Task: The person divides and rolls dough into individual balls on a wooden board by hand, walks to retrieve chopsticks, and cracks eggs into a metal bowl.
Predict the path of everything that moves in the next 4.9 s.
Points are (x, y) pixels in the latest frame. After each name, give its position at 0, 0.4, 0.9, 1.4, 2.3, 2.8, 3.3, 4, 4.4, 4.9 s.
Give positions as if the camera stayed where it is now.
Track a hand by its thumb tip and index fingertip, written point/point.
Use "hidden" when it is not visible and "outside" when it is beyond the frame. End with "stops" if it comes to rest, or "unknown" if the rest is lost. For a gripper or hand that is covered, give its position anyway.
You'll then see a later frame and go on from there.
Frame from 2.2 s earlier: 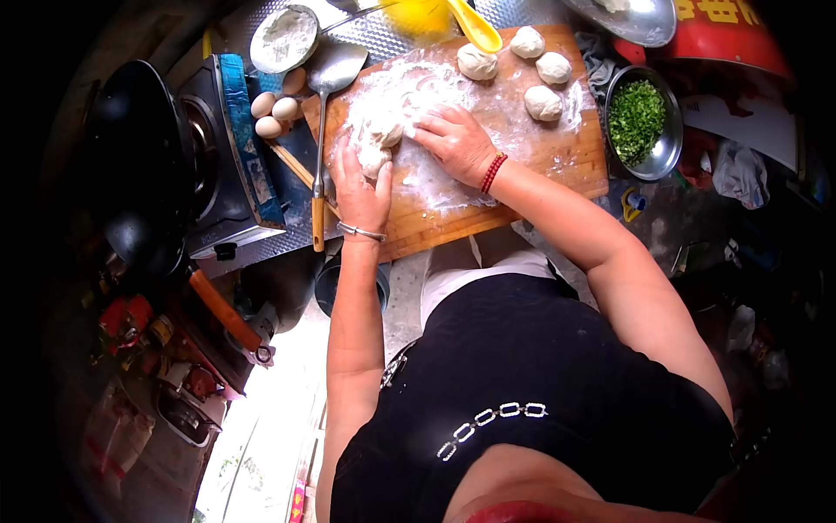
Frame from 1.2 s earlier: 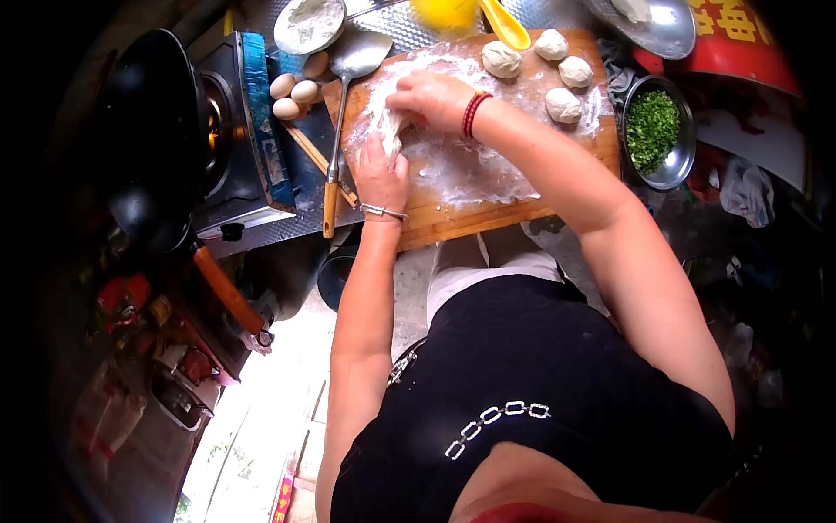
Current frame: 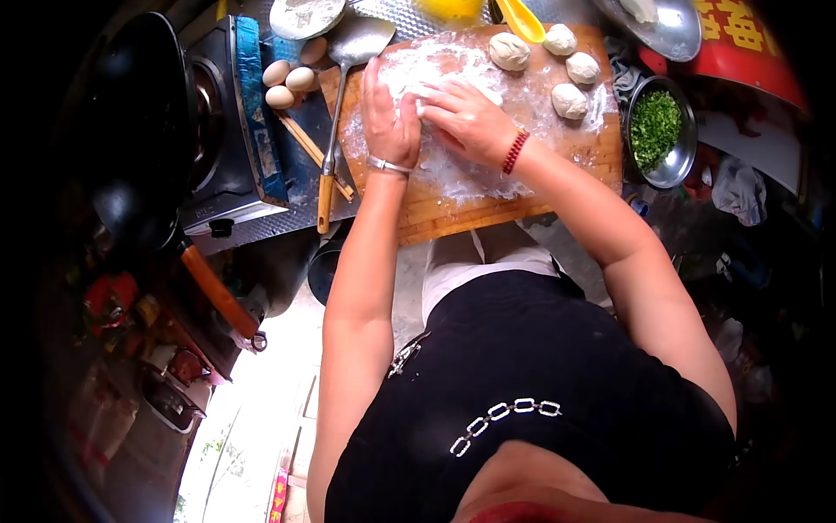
white dough ball: (403, 145) (412, 134) (424, 121) (423, 114) (420, 101) (410, 107) stops
white dough ball: (428, 99) (452, 81) stops
white dough ball: (570, 101) (570, 101) (570, 101) (568, 98) (559, 121) (574, 136) (576, 134) (588, 146) (563, 127) (542, 124)
left hand: (414, 94)/(388, 68) (435, 130)/(421, 111) (447, 139)/(437, 128) (444, 89)/(431, 73) (427, 117)/(426, 99) (320, 8)/outside (303, 5)/(301, 3) (575, 107)/(584, 91) (543, 197)/(543, 174) (512, 191)/(512, 182)
right hand: (437, 122)/(422, 113) (465, 106)/(452, 89) (494, 139)/(493, 114) (556, 112)/(574, 92) (554, 134)/(558, 113) (567, 141)/(587, 122) (566, 141)/(583, 120) (598, 155)/(613, 142) (571, 129)/(581, 111) (548, 143)/(552, 121)

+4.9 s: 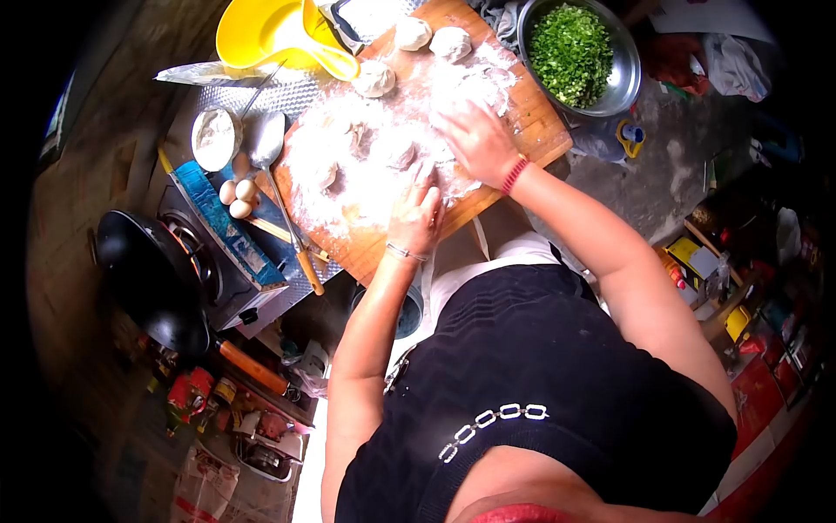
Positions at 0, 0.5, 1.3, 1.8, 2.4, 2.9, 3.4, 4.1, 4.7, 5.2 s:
white dough ball: (457, 115) (479, 83) (476, 93) stops
white dough ball: (451, 44) (451, 44) (449, 45) (460, 60) (440, 64) (444, 56) (449, 48) stops
white dough ball: (413, 34) (413, 34) (413, 34) (413, 34) (413, 34) (401, 46) (451, 138) hidden hidden (454, 117)
left hand: (441, 202)/(436, 194) (425, 210)/(418, 205) (405, 215)/(397, 211) (404, 221)/(394, 214) (407, 224)/(394, 218) (408, 223)/(394, 213) (409, 222)/(396, 206) (413, 225)/(398, 214) (410, 222)/(393, 203) (405, 172)/(369, 152)
right hand: (449, 142)/(438, 120) (463, 89)/(471, 74) (442, 52)/(458, 32) (470, 63)/(463, 50) (425, 109)/(436, 58) (393, 42)/(395, 20) (437, 158)/(426, 136) (442, 150)/(433, 128) (422, 154)/(412, 117) (458, 162)/(450, 125)

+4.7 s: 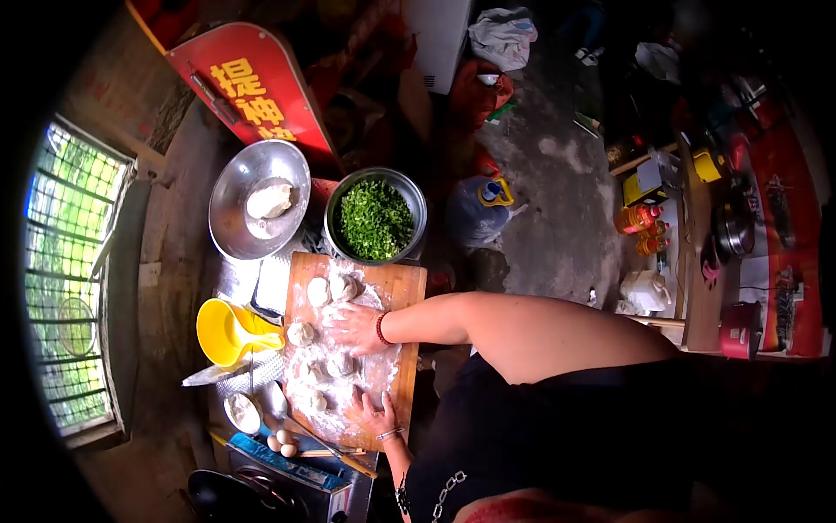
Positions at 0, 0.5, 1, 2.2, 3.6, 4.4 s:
white dough ball: (341, 365) (339, 365) (330, 339) hidden (328, 339) (328, 339)
white dough ball: (344, 286) (344, 286) (335, 281) (312, 338) hidden (325, 316)
left hand: (385, 395)/(367, 392) (355, 371)/(327, 374) (337, 342)/(325, 332) (341, 372)/(321, 365) (316, 322)/(310, 315) (321, 383)/(304, 387)
right hand: (354, 355)/(333, 339) (374, 343)/(351, 329) (340, 292)/(332, 279) (308, 353)/(307, 376) (305, 315)/(305, 323) (321, 313)/(310, 297)

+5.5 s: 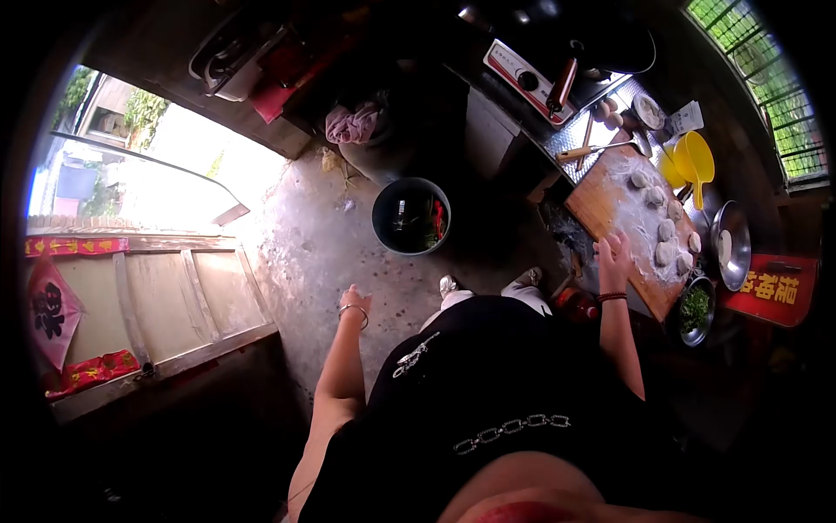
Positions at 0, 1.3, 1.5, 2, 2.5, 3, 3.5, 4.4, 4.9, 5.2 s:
small empty steel bowl: hidden hidden hidden hidden (234, 50) (236, 42) (272, 83) (350, 307) (457, 312) (535, 301)
pair of dark chopsticks: hidden hidden hidden hidden hidden hidden hidden hidden (364, 199) (466, 179)
left hand: (370, 297)/(353, 286) (405, 425)/(405, 435) (344, 402)/(339, 408) (270, 330)/(266, 334) (230, 258)/(227, 260) (212, 172)/(212, 172) (233, 69)/(238, 65) (244, 136)/(245, 137) (374, 201)/(375, 200) (450, 201)/(452, 198)
right hand: (602, 241)/(615, 230) (293, 262)/(295, 259) (274, 257)/(287, 250) (265, 125)/(270, 125) (248, 41)/(254, 27) (244, 37)/(255, 28) (263, 114)/(273, 103) (320, 319)/(330, 331) (420, 334)/(432, 339) (497, 322)/(509, 329)

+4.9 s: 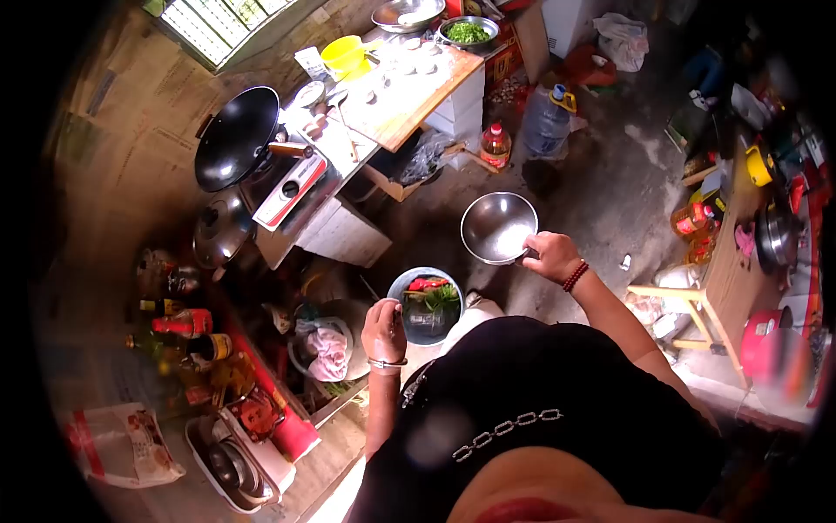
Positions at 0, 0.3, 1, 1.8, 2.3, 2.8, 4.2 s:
small empty steel bowl: (499, 228) (477, 159) (390, 100) hidden hidden hidden hidden
pair of dark chopsticks: (396, 318) (372, 220) (383, 190) (664, 407) (702, 457) (721, 451) (753, 455)
left hand: (397, 307)/(396, 306) (392, 233)/(389, 229) (411, 177)/(397, 167) (657, 395)/(658, 399) (695, 457)/(696, 458) (716, 453)/(716, 453) (748, 461)/(747, 459)
right hand: (525, 258)/(529, 246) (501, 189)/(506, 179) (418, 109)/(409, 101) (467, 315)/(453, 320) (528, 485)/(523, 491) outside unknown

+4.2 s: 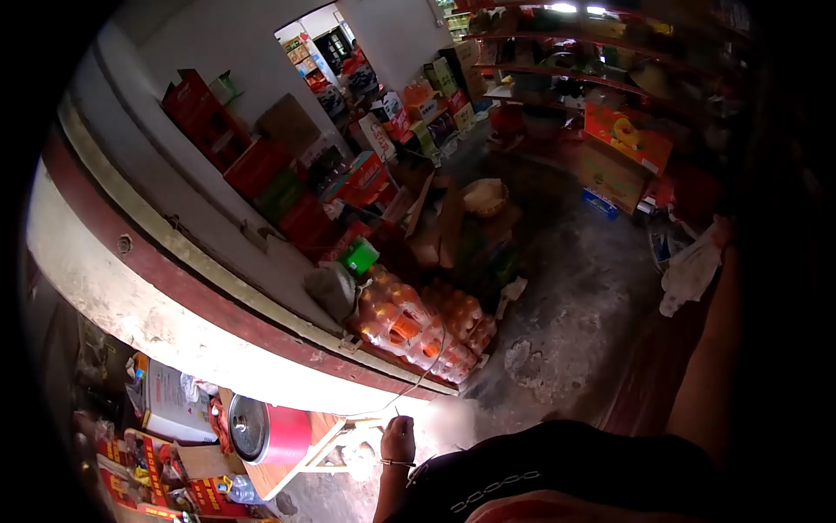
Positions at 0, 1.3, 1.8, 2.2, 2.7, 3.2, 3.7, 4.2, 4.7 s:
pair of dark chopsticks: (397, 414) (322, 517) outside outside outside outside outside outside outside
white cloth: (692, 271) (463, 331) (389, 404) (374, 421) (369, 428) (369, 428) hidden hidden hidden
dark red door: (660, 346) (527, 366) (486, 405) (465, 401) (440, 398) (440, 398) hidden hidden hidden
left hand: (410, 422)/(409, 422) (328, 518)/(329, 517) outside outside outside outside outside outside outside
right hand: (712, 221)/(719, 219) (488, 261)/(494, 256) (412, 343)/(413, 328) (392, 333)/(397, 316) (392, 350)/(397, 337) (363, 436)/(367, 424) outside outside outside

